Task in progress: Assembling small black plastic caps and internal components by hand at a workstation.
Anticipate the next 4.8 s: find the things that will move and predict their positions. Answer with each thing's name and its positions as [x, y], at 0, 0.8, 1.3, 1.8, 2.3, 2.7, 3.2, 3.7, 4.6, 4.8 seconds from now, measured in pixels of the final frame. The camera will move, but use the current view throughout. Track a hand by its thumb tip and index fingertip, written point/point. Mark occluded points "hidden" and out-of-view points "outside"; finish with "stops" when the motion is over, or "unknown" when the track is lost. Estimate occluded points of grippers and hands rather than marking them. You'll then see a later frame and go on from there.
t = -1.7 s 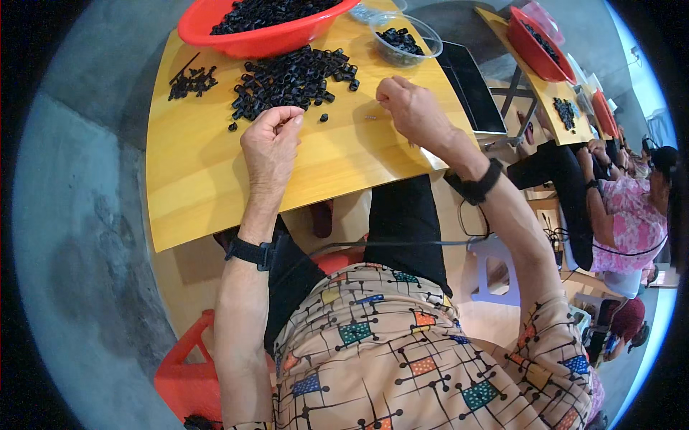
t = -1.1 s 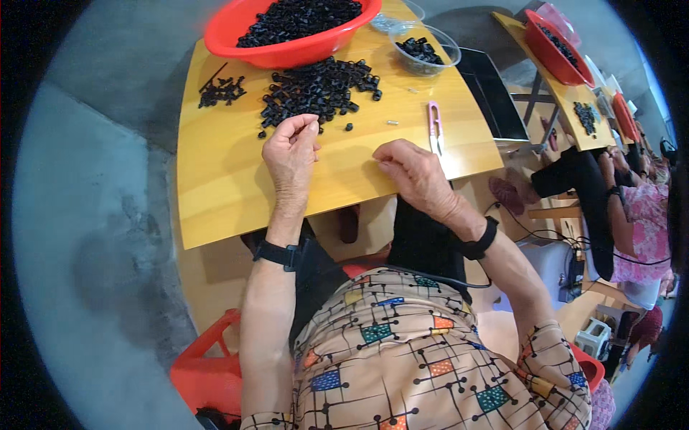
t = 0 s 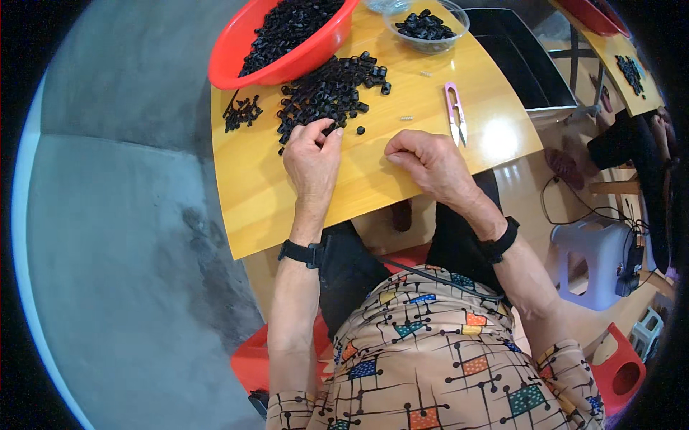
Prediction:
black plastic cylindrical cap: [331, 128] [362, 207] [382, 236] [390, 253] [395, 264] [369, 263] [351, 269] [334, 271] [383, 298] [382, 301]
small black plastic insert: [361, 130] [361, 130] [361, 130] [361, 130] [361, 130] [361, 130] [361, 130] [369, 181] [386, 301] [387, 301]
small metal spring: hidden [385, 193] [387, 233] hidden hidden hidden hidden hidden hidden hidden
left hand: [336, 134]/[328, 124] [361, 212]/[363, 202] [379, 242]/[379, 232] [393, 260]/[390, 253] [398, 267]/[396, 263] [370, 267]/[377, 259] [343, 270]/[354, 266] [326, 273]/[339, 265] [373, 298]/[385, 292] [373, 300]/[386, 295]
right hand: [394, 157]/[395, 152] [395, 189]/[392, 187] [394, 232]/[389, 226] [396, 254]/[402, 245] [396, 266]/[404, 255] [372, 263]/[378, 256] [368, 135]/[371, 121] [364, 196]/[368, 198] [387, 295]/[386, 291] [386, 294]/[389, 292]

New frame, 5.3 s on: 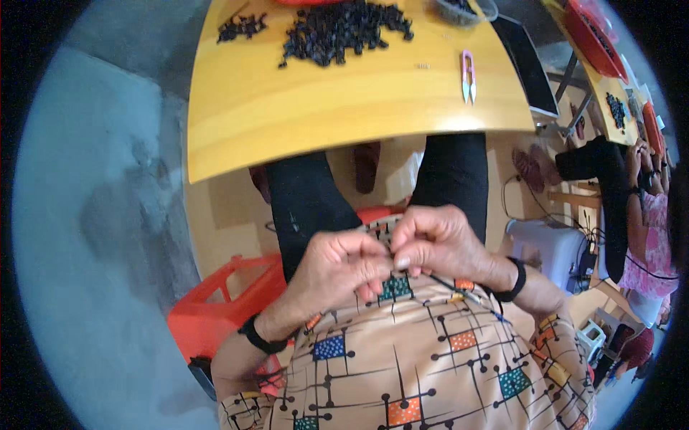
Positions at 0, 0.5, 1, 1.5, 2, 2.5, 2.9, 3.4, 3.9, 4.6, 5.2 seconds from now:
left hand: [391, 263]/[392, 263] [394, 287]/[395, 280] [394, 270]/[394, 266] [396, 299]/[402, 290] [401, 302]/[411, 291] [408, 304]/[412, 296] [406, 299]/[408, 297] [402, 300]/[408, 290] [400, 297]/[405, 281] [400, 301]/[405, 288] [397, 307]/[403, 295]
right hand: [397, 257]/[401, 254] [399, 288]/[406, 277] [401, 275]/[403, 268] [409, 307]/[414, 291] [424, 313]/[426, 291] [424, 315]/[431, 298] [417, 314]/[427, 293] [421, 305]/[427, 290] [423, 311]/[423, 290] [423, 306]/[419, 294] [419, 306]/[419, 293]

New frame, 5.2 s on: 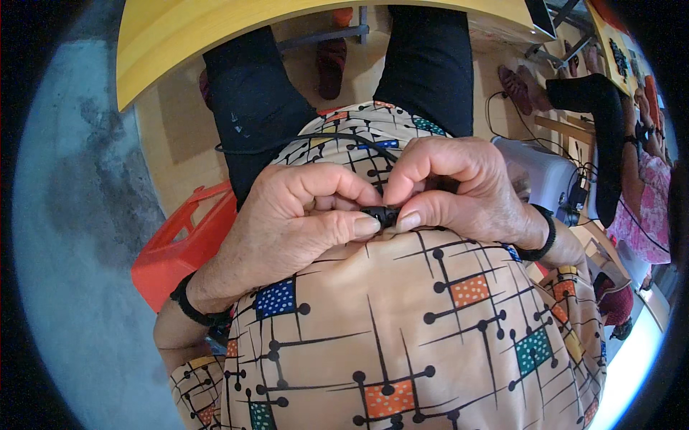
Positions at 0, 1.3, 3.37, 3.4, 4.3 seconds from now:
black plastic cylindrical cap: [376, 215] [384, 179] hidden hidden hidden
small black plastic insert: [392, 215] [404, 177] hidden hidden hidden
left hand: [368, 223]/[375, 206] [376, 186]/[377, 174] outside outside outside
right hand: [400, 222]/[398, 203] [416, 171]/[399, 152] outside outside outside

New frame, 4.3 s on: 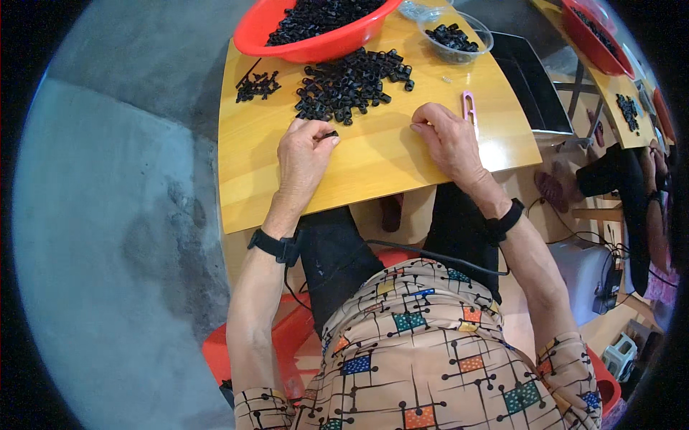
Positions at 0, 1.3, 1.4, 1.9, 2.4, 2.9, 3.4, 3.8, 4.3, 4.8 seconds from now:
black plastic cylindrical cap: [329, 134] [374, 213] [373, 212] [337, 176] [331, 172] [355, 202] [387, 244] [393, 264] [395, 296] [400, 305]
small black plastic insert: hidden hidden hidden hidden hidden hidden [397, 239] [403, 264] [401, 297] [407, 305]
left hand: [333, 140]/[328, 132] [382, 218]/[377, 204] [381, 218]/[376, 205] [344, 183]/[340, 173] [338, 176]/[333, 168] [359, 208]/[356, 197] [393, 252]/[389, 239] [397, 273]/[395, 260] [396, 303]/[395, 294] [401, 312]/[402, 303]
right hand: [419, 126]/[423, 122] [381, 208]/[385, 203] [377, 210]/[384, 205] [366, 132]/[369, 126] [365, 133]/[366, 130] [384, 174]/[383, 165] [396, 246]/[394, 234] [405, 271]/[401, 260] [404, 298]/[405, 291] [410, 308]/[411, 302]

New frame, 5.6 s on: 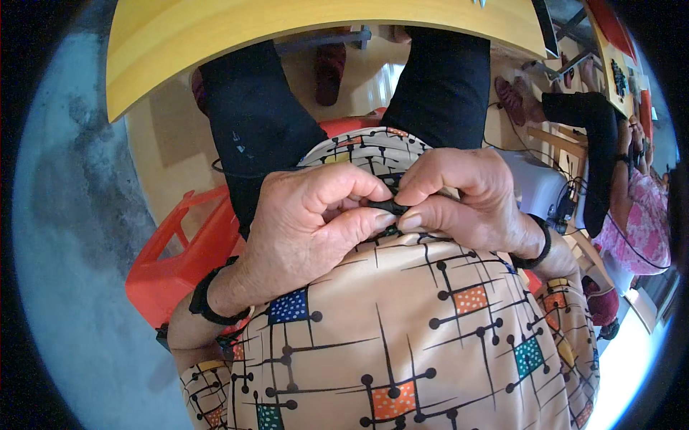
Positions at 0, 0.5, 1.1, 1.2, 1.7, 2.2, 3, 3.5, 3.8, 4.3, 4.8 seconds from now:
black plastic cylindrical cap: [382, 206] [382, 212] [381, 211] [382, 211] [383, 213] [398, 252] [402, 202] outside hidden hidden hidden
small black plastic insert: [398, 209] [398, 214] [397, 214] [398, 216] [401, 218] [411, 257] hidden hidden hidden hidden hidden
left hand: [375, 217]/[376, 201] [377, 227]/[378, 204] [370, 216]/[379, 191] [372, 211]/[381, 187] [379, 221]/[387, 202] [394, 261]/[388, 251] [395, 210]/[396, 202] [303, 12]/[308, 4] outside outside outside
right hand: [403, 219]/[411, 203] [402, 231]/[411, 206] [403, 232]/[407, 204] [404, 233]/[406, 206] [407, 236]/[410, 210] [416, 278]/[421, 249] [412, 216]/[411, 188] outside unknown

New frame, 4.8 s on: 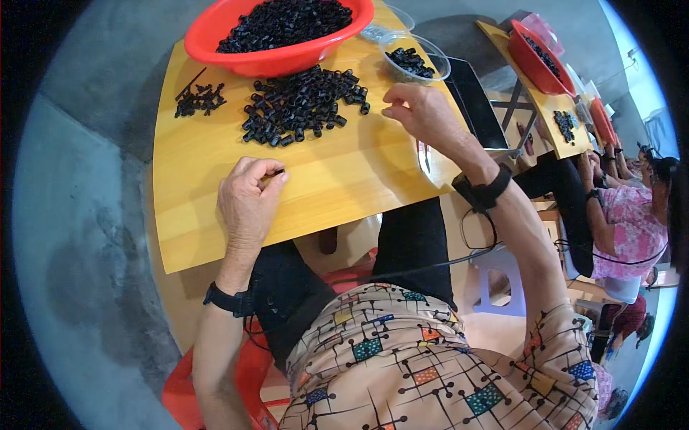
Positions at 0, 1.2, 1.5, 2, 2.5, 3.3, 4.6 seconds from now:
small black plastic insert: [279, 172] [265, 168] [261, 167] hidden hidden [306, 160] [306, 160]
black plastic cylindrical cap: [365, 109] [365, 109] [365, 109] [365, 109] [371, 134] [391, 240] [382, 274]
small metal spring: hidden hidden hidden hidden [393, 226] [398, 232] [376, 249]
left hand: [282, 176]/[276, 170] [276, 171]/[272, 167] [259, 163]/[262, 160] [288, 167]/[284, 161] [359, 140]/[355, 129] [353, 218]/[363, 206] [359, 255]/[358, 242]
right hand: [389, 111]/[390, 99] [403, 101]/[407, 100] [390, 127]/[393, 131] [379, 196]/[380, 200] [400, 215]/[394, 223] [409, 218]/[398, 222] [378, 241]/[374, 237]

